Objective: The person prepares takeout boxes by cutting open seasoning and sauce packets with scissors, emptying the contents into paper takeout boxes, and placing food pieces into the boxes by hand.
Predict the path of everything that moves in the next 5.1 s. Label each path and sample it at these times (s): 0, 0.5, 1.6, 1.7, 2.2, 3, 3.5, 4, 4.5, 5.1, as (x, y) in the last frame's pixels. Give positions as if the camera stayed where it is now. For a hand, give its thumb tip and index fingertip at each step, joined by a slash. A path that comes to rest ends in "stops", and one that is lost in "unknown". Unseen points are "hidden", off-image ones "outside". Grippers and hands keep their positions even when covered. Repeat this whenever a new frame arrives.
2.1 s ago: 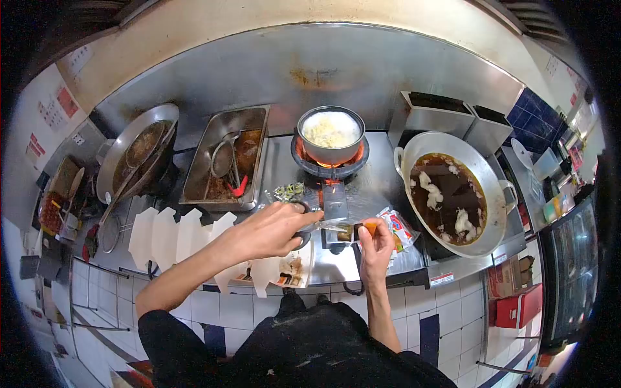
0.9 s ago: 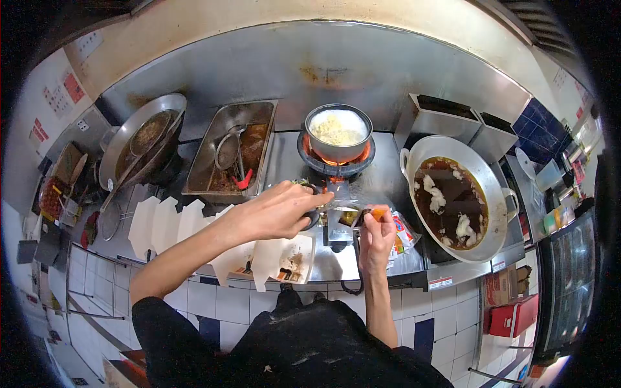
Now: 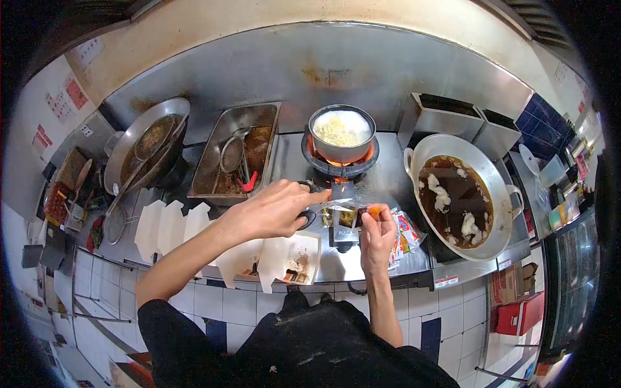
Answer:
black-handled scissors: (323, 205) (323, 207) (317, 201) (316, 200) (300, 192) (290, 174) (289, 171) (289, 163) hidden hidden
clear oil and sauce packet: (355, 217) (353, 218) (335, 211) (334, 210) (316, 200) (305, 183) (302, 178) (306, 174) (325, 176) (325, 173)
clear oil and sauce packet: (355, 217) (353, 218) (335, 211) (334, 210) (316, 200) (305, 183) (302, 178) (306, 174) (325, 176) (325, 173)
left hand: (301, 220)/(323, 192) (299, 219)/(325, 196) (296, 209)/(320, 183) (295, 210)/(317, 184) (283, 197)/(303, 173) (277, 180)/(294, 166) (280, 177)/(299, 166) (283, 171)/(295, 162) (290, 197)/(290, 194) (322, 181)/(316, 176)
right hand: (363, 214)/(369, 209) (362, 215)/(367, 210) (345, 208)/(348, 203) (343, 207)/(346, 203) (322, 195)/(326, 192) (303, 178)/(304, 176) (302, 170)/(302, 169) (307, 171)/(308, 169) (326, 173)/(329, 171) (324, 172)/(326, 168)

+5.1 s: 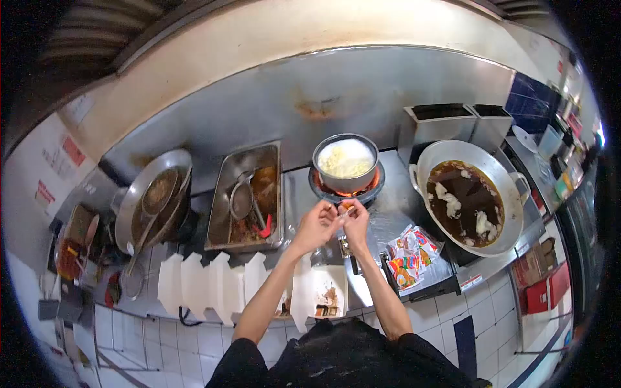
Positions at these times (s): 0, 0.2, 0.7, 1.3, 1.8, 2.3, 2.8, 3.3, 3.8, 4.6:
clear oil and sauce packet: (342, 210) (344, 211) (303, 239) (199, 277) (182, 276) (209, 295) (245, 306) stops
clear oil and sauce packet: (342, 210) (344, 211) (302, 239) (194, 276) (178, 271) (205, 253) (222, 258) (222, 266) (178, 288) (198, 299)
left hand: (340, 219)/(334, 215) (326, 215)/(320, 210) (304, 264)/(296, 255) (198, 287)/(194, 283) (178, 279)/(180, 275) (200, 302)/(199, 297) (239, 313)/(240, 312) (245, 309)/(248, 311) (189, 308)/(191, 301) (196, 302)/(200, 301)
right hand: (339, 208)/(341, 204) (350, 207)/(351, 205) (308, 237)/(310, 235) (193, 278)/(194, 274) (171, 272)/(171, 267) (202, 253)/(203, 252) (222, 256)/(222, 252) (224, 264)/(226, 259) (181, 285)/(180, 283) (198, 286)/(199, 278)

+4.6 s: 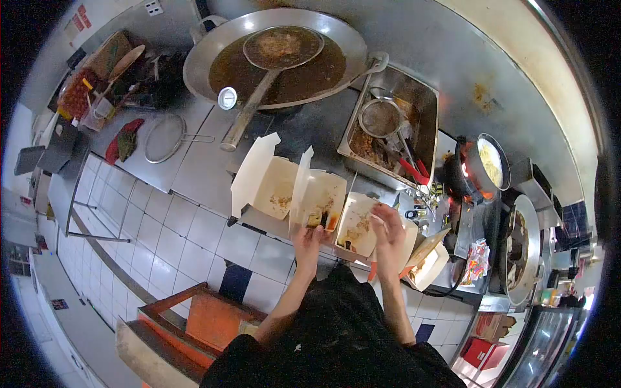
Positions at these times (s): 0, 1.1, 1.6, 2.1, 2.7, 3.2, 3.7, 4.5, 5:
clear oil and sauce packet: (322, 221) hidden (336, 227) (316, 217) (317, 218) (318, 221) (363, 235) hidden hidden
thin clear plastic packet strips: (376, 218) (478, 269) hidden hidden hidden hidden hidden (439, 278) (443, 271)
left hand: (319, 226)/(321, 224) (343, 243)/(341, 239) (327, 211)/(328, 204) (309, 206)/(310, 205) (318, 208)/(318, 207) (314, 225)/(315, 221) (353, 205)/(355, 199) (424, 214)/(424, 206) (424, 207)/(422, 202)
right hand: (376, 220)/(378, 209) (481, 270)/(481, 266) (473, 266)/(472, 262) (462, 276)/(462, 272) (449, 278)/(449, 274) (449, 273)/(449, 269) (457, 274)/(457, 271) (437, 277)/(441, 277) (440, 270)/(444, 268)

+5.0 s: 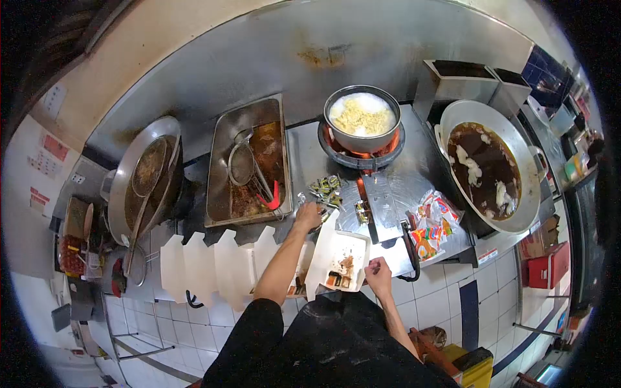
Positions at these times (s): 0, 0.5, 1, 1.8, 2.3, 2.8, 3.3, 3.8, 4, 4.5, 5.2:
black-handled scissors: (322, 212) hidden hidden (317, 220) (315, 213) (315, 209) (330, 197) (334, 194) stops
clear oil and sauce packet: hidden hidden (351, 200) (370, 221) (352, 210) (345, 212) (344, 208) (343, 204) stops
left hand: (318, 214)/(315, 210) (311, 214)/(311, 210) (310, 208)/(310, 207) (316, 231)/(314, 219) (311, 226)/(317, 198) (301, 226)/(312, 201) (309, 215)/(319, 195) (314, 212)/(318, 194) (314, 209)/(320, 193) (315, 211)/(320, 194) (323, 206)/(324, 193)
right hand: (367, 267)/(372, 263) (371, 254)/(377, 249) (359, 201)/(358, 197) (377, 223)/(376, 218) (359, 209)/(358, 201) (352, 210)/(350, 203) (349, 207)/(348, 200) (350, 200)/(348, 197) (348, 200)/(347, 198) (347, 202)/(345, 199) (341, 198)/(339, 197)

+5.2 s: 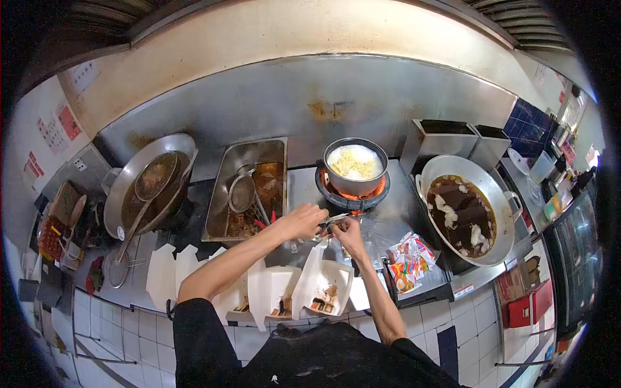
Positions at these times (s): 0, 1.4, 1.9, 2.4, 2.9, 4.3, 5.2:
black-handled scissors: (328, 222) hidden (307, 242) stops
clear oil and sauce packet: (332, 229) (274, 239) (154, 301) (181, 294) (186, 294) (182, 292) (181, 292)
thin clear plastic packet strips: hidden hidden hidden (167, 305) (184, 306) hidden hidden
left hand: (318, 228)/(319, 218) (255, 265)/(252, 246) (152, 309)/(153, 306) (175, 297)/(179, 300) (178, 293)/(183, 297) (168, 300)/(170, 294) (168, 297)/(169, 294)
right hand: (332, 225)/(331, 225) (276, 239)/(276, 237) (145, 300)/(146, 297) (166, 306)/(169, 297) (184, 314)/(184, 309) (179, 295)/(175, 295) (179, 296)/(174, 296)

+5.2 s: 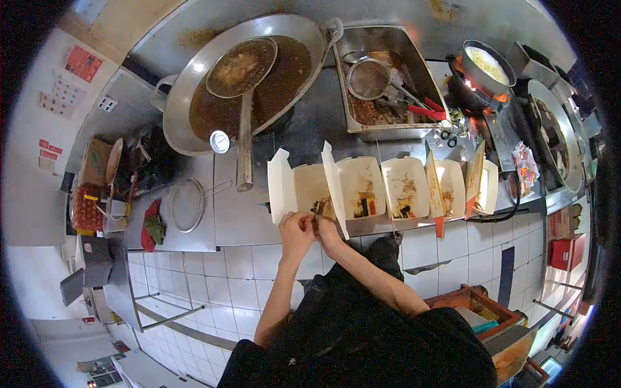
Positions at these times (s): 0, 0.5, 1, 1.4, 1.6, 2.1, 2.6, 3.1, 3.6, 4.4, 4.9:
thin clear plastic packet strips: hidden hidden hidden hidden hidden (312, 225) (315, 250) (382, 244) (377, 239) hidden hidden
left hand: (310, 222)/(311, 217) (317, 214)/(312, 217) (316, 209)/(317, 212) (313, 206)/(317, 211) (311, 211)/(310, 215) (367, 205)/(366, 203) (361, 205)/(358, 206) (356, 203)/(352, 200) (357, 208)/(356, 208) (361, 203)/(359, 198) (359, 204)/(353, 205)
right hand: (316, 217)/(307, 219) (316, 214)/(310, 221) (313, 214)/(311, 220) (312, 216)/(310, 223) (316, 218)/(311, 227) (310, 231)/(309, 241) (322, 259)/(322, 270) (384, 250)/(382, 263) (378, 244)/(372, 258) (376, 223)/(367, 224) (373, 209)/(369, 209)

